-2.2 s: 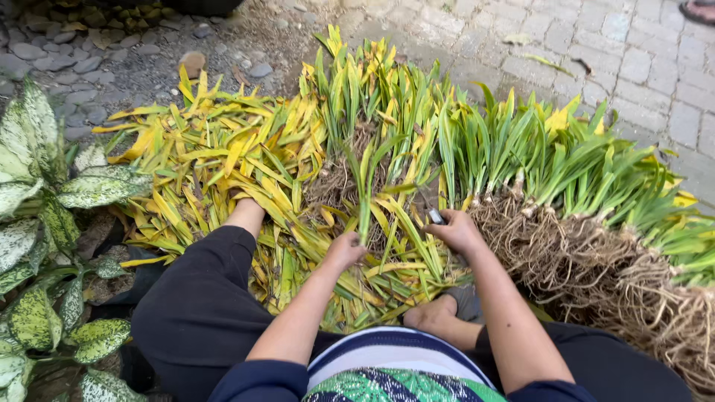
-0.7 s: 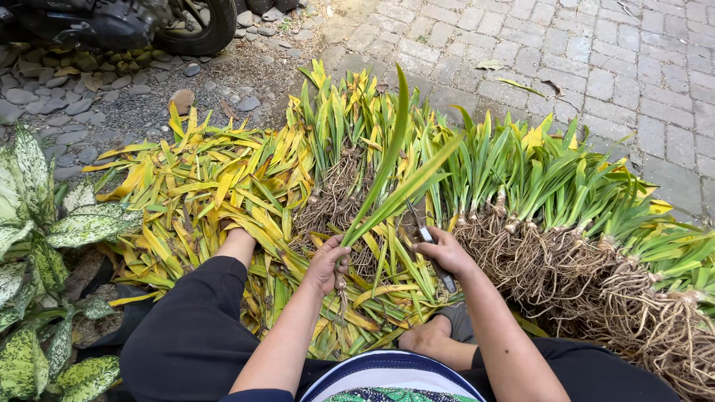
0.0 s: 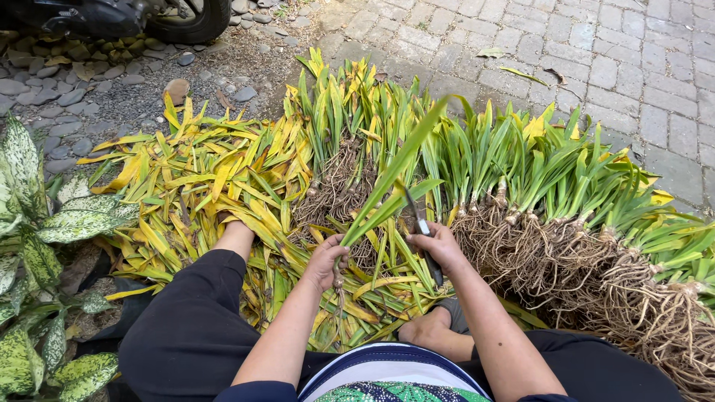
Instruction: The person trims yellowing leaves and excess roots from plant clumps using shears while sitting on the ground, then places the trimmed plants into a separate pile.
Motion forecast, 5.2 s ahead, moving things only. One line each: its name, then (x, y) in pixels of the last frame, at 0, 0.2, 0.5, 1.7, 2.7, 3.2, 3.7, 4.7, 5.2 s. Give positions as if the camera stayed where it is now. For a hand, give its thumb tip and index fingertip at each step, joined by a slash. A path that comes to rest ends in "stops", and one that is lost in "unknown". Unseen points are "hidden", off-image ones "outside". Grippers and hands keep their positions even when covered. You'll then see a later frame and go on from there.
pruning shears: (425, 231) (436, 227) (417, 247) (509, 201) (503, 184) (433, 208) (405, 237) (409, 235) (413, 234)
small plant with long green leaves: (363, 219) (339, 217) (321, 204) (496, 178) (492, 163) hidden hidden hidden hidden
plant with fan of green leaves: hidden hidden hidden (372, 150) (364, 160) (341, 153) (351, 198) (361, 209) (365, 211)
left hand: (349, 252)/(349, 240) (331, 248)/(331, 237) (325, 230)/(320, 217) (378, 181)/(381, 176) (362, 200)/(361, 193) (354, 194)/(344, 180) (352, 241)/(340, 222) (352, 246)/(350, 227) (350, 249)/(350, 229)
right hand: (409, 239)/(410, 235) (419, 239)/(420, 236) (408, 268)/(420, 253) (487, 199)/(500, 199) (485, 192)/(501, 184) (422, 229)/(432, 207) (391, 252)/(390, 236) (396, 250)/(396, 221) (399, 249)/(397, 232)

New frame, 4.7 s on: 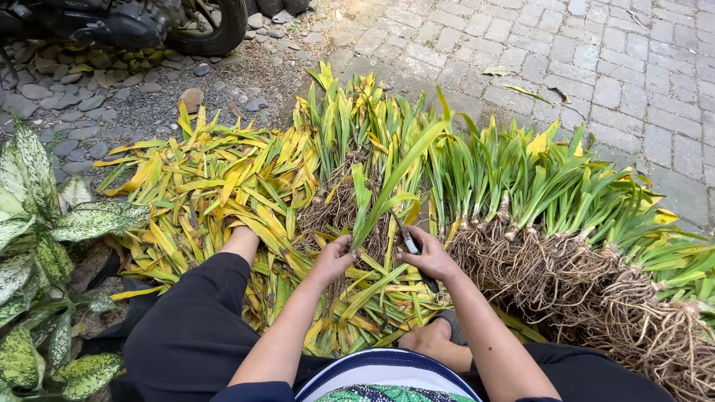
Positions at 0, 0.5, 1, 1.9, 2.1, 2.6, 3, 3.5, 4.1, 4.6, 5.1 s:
pruning shears: (411, 247) (415, 245) (413, 242) (441, 224) (433, 236) (415, 253) (418, 253) (420, 248) (421, 241) (430, 236) (434, 224)
plant with fan of green leaves: (365, 220) (369, 222) (361, 215) (366, 218) (364, 222) (382, 230) (387, 238) (386, 239) (384, 243) (363, 219) (414, 187)
left hand: (355, 256)/(354, 238) (353, 259)/(354, 240) (354, 253)/(353, 236) (351, 257)/(355, 237) (346, 261)/(351, 243) (352, 265)/(363, 242) (353, 268)/(370, 247) (359, 272)/(370, 248) (350, 279)/(365, 255) (371, 255)/(369, 237) (429, 221)/(424, 203)
right hand: (399, 261)/(399, 233) (401, 260)/(399, 244) (398, 256)/(398, 246) (420, 234)/(423, 229) (417, 249)/(418, 244) (403, 261)/(406, 260) (404, 261)/(405, 259) (406, 261)/(404, 255) (407, 256)/(409, 252) (411, 252)/(421, 233) (416, 240)/(426, 219)

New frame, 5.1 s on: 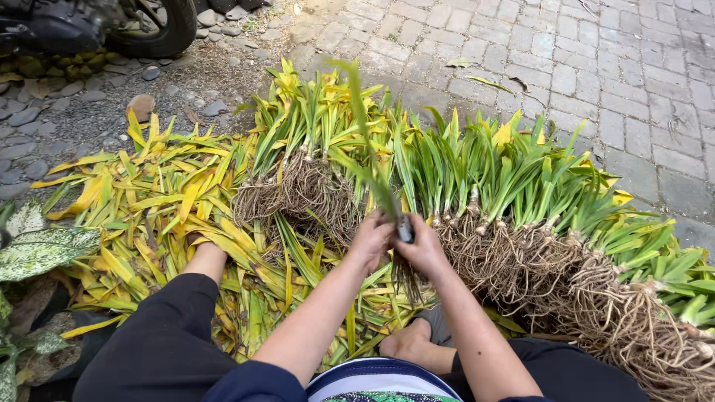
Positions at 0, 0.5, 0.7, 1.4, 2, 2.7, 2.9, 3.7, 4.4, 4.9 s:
pruning shears: (404, 229) (480, 188) (470, 201) (485, 171) (470, 171) (410, 153) (401, 154) (402, 162) (412, 175) (483, 182)
plant with fan of green leaves: (382, 192) (482, 173) (469, 181) (470, 162) hidden hidden hidden hidden hidden hidden
tall green plant with roots: hidden hidden (299, 130) (293, 138) (290, 120) (258, 114) (268, 126) (338, 146) (398, 148) (476, 157)
left hand: (400, 226)/(393, 207) (357, 195)/(359, 186) (321, 163)/(321, 157) (293, 176)/(291, 169) (288, 162)/(288, 150) (264, 151)/(261, 132) (289, 172)/(283, 156) (358, 192)/(352, 184) (398, 201)/(396, 197) (303, 152)/(303, 151)
right hand: (388, 247)/(396, 224) (464, 202)/(480, 197) (459, 215)/(476, 212) (468, 173)/(487, 157) (448, 192)/(460, 161) (390, 185)/(404, 146) (386, 189)/(396, 152) (391, 182)/(395, 159) (388, 187)/(401, 175) (461, 186)/(481, 181)

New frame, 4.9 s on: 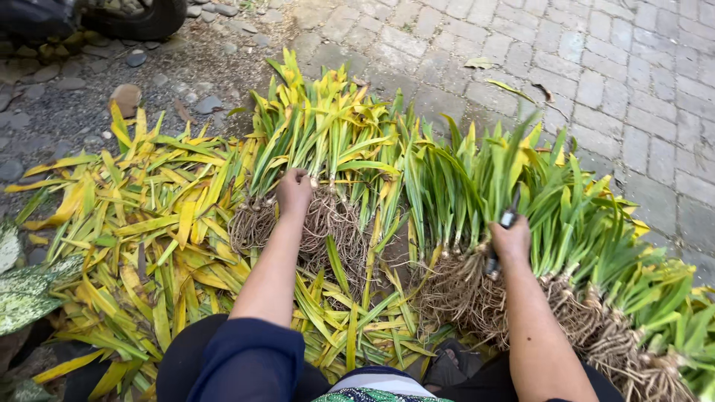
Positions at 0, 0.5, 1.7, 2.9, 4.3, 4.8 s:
pruning shears: (505, 223) (503, 201) (374, 263) (364, 272) (370, 269) (370, 272)
tall green plant with roots: (499, 195) (500, 180) hidden hidden hidden hidden
rooted plant with green and yellow leaves: (314, 151) (321, 155) (324, 211) (322, 213) (349, 210) (347, 211)
left hand: (310, 179)/(310, 176) (317, 184)/(311, 183) (323, 266)/(321, 248) (312, 267)/(310, 252) (338, 277)/(332, 261) (326, 274)/(323, 261)
right hand: (481, 227)/(501, 220) (480, 209)/(504, 194) (363, 284)/(361, 240) (353, 296)/(352, 272) (380, 294)/(366, 252) (381, 298)/(370, 269)

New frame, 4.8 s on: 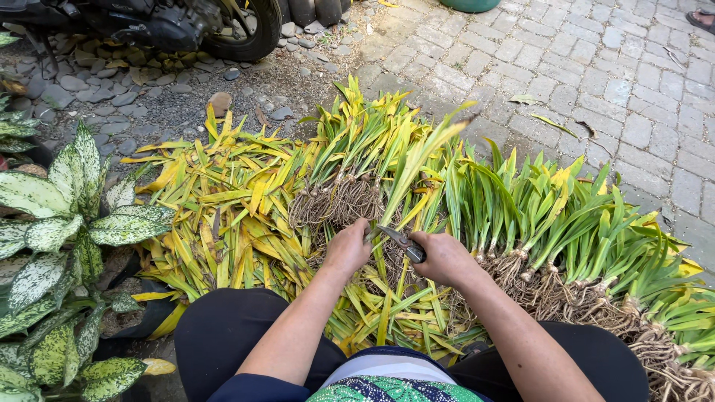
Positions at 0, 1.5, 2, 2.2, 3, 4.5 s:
pruning shears: (411, 247) (427, 230) (450, 230) (447, 233) (477, 227) (456, 182)
rooted plant with green and yellow leaves: (395, 195) (405, 201) (380, 211) (377, 210) (463, 195) hidden
left hand: (371, 248)/(368, 237) (373, 249)/(375, 238) (359, 254)/(363, 243) (376, 254)/(376, 241) (398, 209)/(396, 196) (419, 214)/(421, 213)
right hand: (418, 269)/(411, 245) (426, 253)/(425, 220) (441, 251)/(440, 224) (437, 257)/(439, 227) (455, 241)/(467, 217) (437, 172)/(450, 168)

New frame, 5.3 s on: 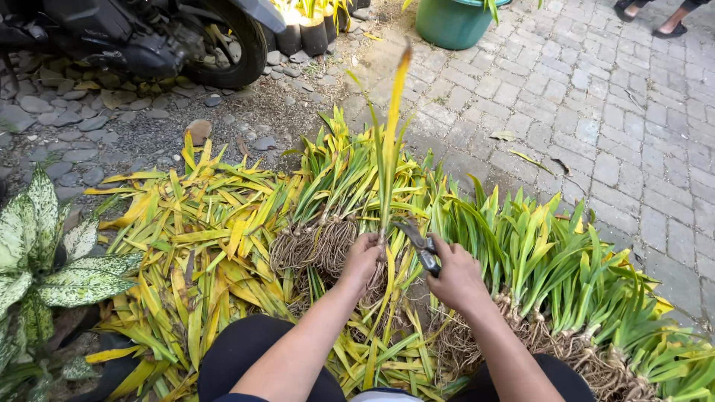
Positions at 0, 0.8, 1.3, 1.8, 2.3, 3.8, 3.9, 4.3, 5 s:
pruning shears: (425, 252) (421, 250) (425, 251) (416, 259) (413, 263) (422, 269) (421, 270) (418, 269) (432, 265)
slender plant with brown-tipped yellow leaf: (384, 207) (403, 214) (404, 215) (402, 220) (396, 221) (399, 227) (401, 228) (398, 226) (394, 226)
left hand: (381, 250)/(381, 237) (381, 254)/(386, 245) (380, 253)/(386, 246) (377, 255)/(383, 249) (379, 261)/(379, 252) (374, 259)/(381, 251) (376, 261)/(381, 252) (378, 261)/(381, 255) (373, 261)/(375, 256)
right hand: (430, 276)/(431, 237) (431, 276)/(432, 239) (434, 277)/(435, 238) (428, 284)/(428, 244) (422, 288)/(422, 262) (430, 288)/(436, 262) (429, 290)/(435, 263) (426, 293)/(437, 264) (436, 288)/(445, 274)

